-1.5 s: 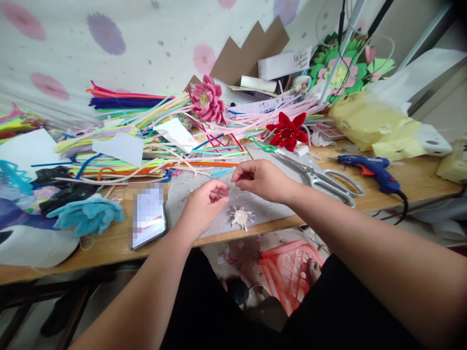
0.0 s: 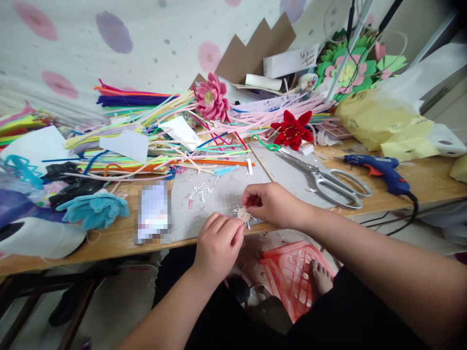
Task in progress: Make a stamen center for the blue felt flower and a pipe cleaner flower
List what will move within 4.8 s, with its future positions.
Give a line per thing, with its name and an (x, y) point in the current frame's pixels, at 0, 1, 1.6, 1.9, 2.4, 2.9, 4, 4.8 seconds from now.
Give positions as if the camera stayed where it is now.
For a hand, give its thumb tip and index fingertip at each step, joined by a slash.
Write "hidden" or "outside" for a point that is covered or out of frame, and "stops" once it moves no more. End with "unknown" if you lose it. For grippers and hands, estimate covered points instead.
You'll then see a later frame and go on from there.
round beige flower center with white stamens: (243, 215) (243, 215) (244, 213) (234, 221) stops
left hand: (239, 227)/(245, 229) (237, 224)/(244, 230) (235, 225)/(242, 224) (225, 221)/(230, 222) (219, 225)/(224, 228) (221, 226)/(227, 228) (210, 221)/(215, 218) (216, 191)/(218, 192)
right hand: (251, 209)/(245, 209) (250, 204)/(242, 206) (255, 198)/(247, 200) (256, 197)/(250, 199) (250, 218)/(244, 218) (249, 224)/(244, 223) (255, 211)/(244, 213) (227, 197)/(217, 187)

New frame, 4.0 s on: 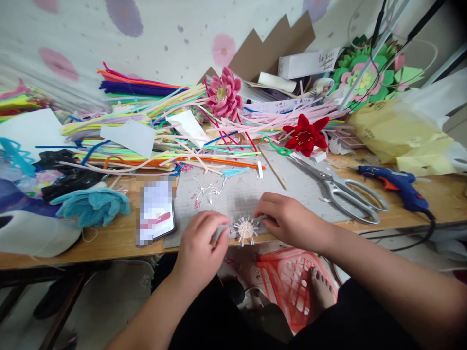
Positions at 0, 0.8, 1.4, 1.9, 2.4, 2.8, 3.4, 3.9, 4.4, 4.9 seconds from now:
left hand: (221, 226)/(227, 224) (229, 194)/(231, 196) (238, 232)/(244, 233) (243, 245)/(248, 251) (242, 241)/(246, 250) (240, 241)/(244, 254) (239, 242)/(243, 255) (243, 242)/(247, 248) (242, 242)/(249, 240) (234, 243)/(237, 249)
right hand: (269, 218)/(256, 220) (242, 201)/(231, 190) (254, 221)/(251, 224) (253, 219)/(245, 225) (253, 215)/(241, 218) (253, 214)/(241, 215) (249, 213)/(239, 216) (250, 210)/(240, 210) (249, 215)/(239, 214) (249, 204)/(242, 205)

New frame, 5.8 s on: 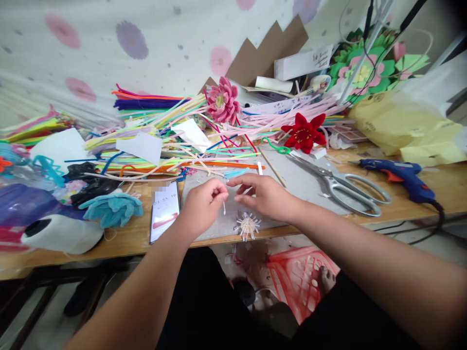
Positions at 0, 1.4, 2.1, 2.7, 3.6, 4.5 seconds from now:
white double-tipped stamen: (224, 205) (240, 198) (245, 220) (247, 223) hidden hidden
left hand: (224, 194)/(225, 198) (234, 194)/(237, 196) (237, 220)/(243, 222) (233, 223)/(243, 228) (235, 223)/(245, 230) (257, 228)/(255, 216)
right hand: (237, 198)/(227, 190) (274, 179)/(267, 180) (257, 220)/(250, 224) (259, 227)/(254, 231) (263, 224)/(256, 230) (271, 222)/(265, 223)

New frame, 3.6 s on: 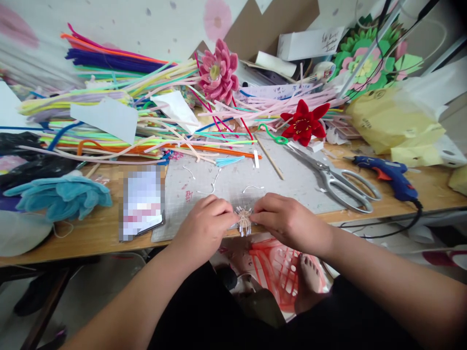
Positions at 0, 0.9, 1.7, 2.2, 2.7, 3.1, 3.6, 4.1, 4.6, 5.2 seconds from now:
round beige flower center with white stamens: (244, 219) (251, 220) (255, 216) (250, 217) stops
white double-tipped stamen: (252, 187) (252, 187) (252, 187) (252, 187) (247, 190) (250, 202) (250, 212) (249, 210) hidden hidden
left hand: (229, 218)/(240, 225) (253, 224)/(252, 212) (244, 218)/(247, 209) (238, 223)/(242, 219) (219, 217)/(224, 219) (249, 210)/(247, 194) (240, 211)/(244, 216) (238, 201)/(242, 207) (238, 206)/(242, 211) (237, 218)/(243, 223)
right hand: (260, 220)/(251, 226) (268, 218)/(263, 219) (281, 205)/(288, 207) (265, 219)/(258, 213) (253, 187)/(253, 188) (256, 199)/(256, 201) (271, 217)/(258, 219) (264, 216)/(256, 219) (269, 217)/(258, 219) (268, 212)/(256, 216)

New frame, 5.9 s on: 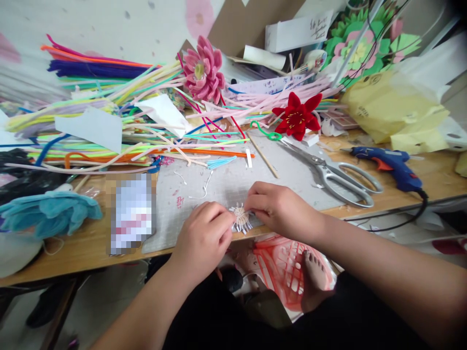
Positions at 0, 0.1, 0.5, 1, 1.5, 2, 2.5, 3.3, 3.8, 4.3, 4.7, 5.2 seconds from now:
blue hot glue gun: (390, 162) (390, 162) (390, 162) (390, 162) (390, 162) (390, 162) (390, 162) (391, 156) (369, 177) (290, 209) (289, 209) (294, 208)
left hand: (223, 224)/(234, 226) (223, 224)/(235, 226) (224, 224)/(236, 225) (225, 217)/(232, 217) (224, 219)/(237, 218) (223, 220)/(236, 221) (218, 224)/(232, 222) (220, 234)/(232, 226) (225, 236)/(237, 224) stops
right hand: (253, 207)/(246, 214) (253, 207)/(246, 214) (254, 207)/(246, 214) (256, 203)/(247, 205) (256, 203)/(244, 210) (252, 202)/(243, 209) (258, 194)/(250, 196) (392, 172)/(400, 171) (346, 202)/(342, 193) (286, 224)/(290, 225) (287, 223)/(291, 225) (291, 223)/(291, 224)

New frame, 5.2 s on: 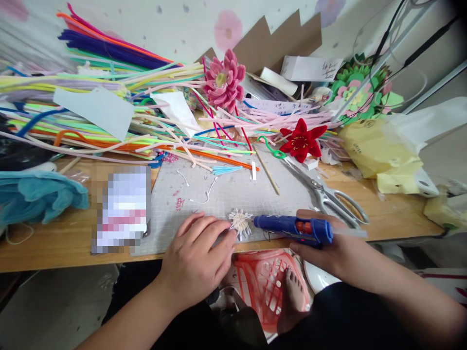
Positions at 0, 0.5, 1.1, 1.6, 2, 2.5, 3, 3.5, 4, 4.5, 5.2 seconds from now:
blue hot glue gun: (298, 228) (315, 224) (393, 186) (397, 197) stops
white double-tipped stamen: (211, 189) (211, 189) (211, 189) (213, 203) (271, 219) (260, 224) (245, 221) (256, 221) (243, 218) (241, 220) hidden
left hand: (228, 246)/(237, 237) (228, 245)/(237, 236) (189, 207)/(193, 201) (212, 204)/(212, 210) (266, 216)/(266, 221) (251, 221)/(253, 227) (230, 217)/(235, 220) (251, 224)/(249, 222) (230, 215)/(237, 220) (225, 218)/(231, 222) (186, 189)/(190, 188)
right hand: (294, 242)/(292, 244) (306, 244)/(301, 236) (374, 187)/(381, 187) (400, 171)/(389, 173) (274, 230)/(276, 217) (271, 225)/(269, 228) (262, 222)/(257, 227) (266, 217)/(266, 223) (257, 220)/(251, 225) (255, 222)/(249, 228) (270, 217)/(265, 219)

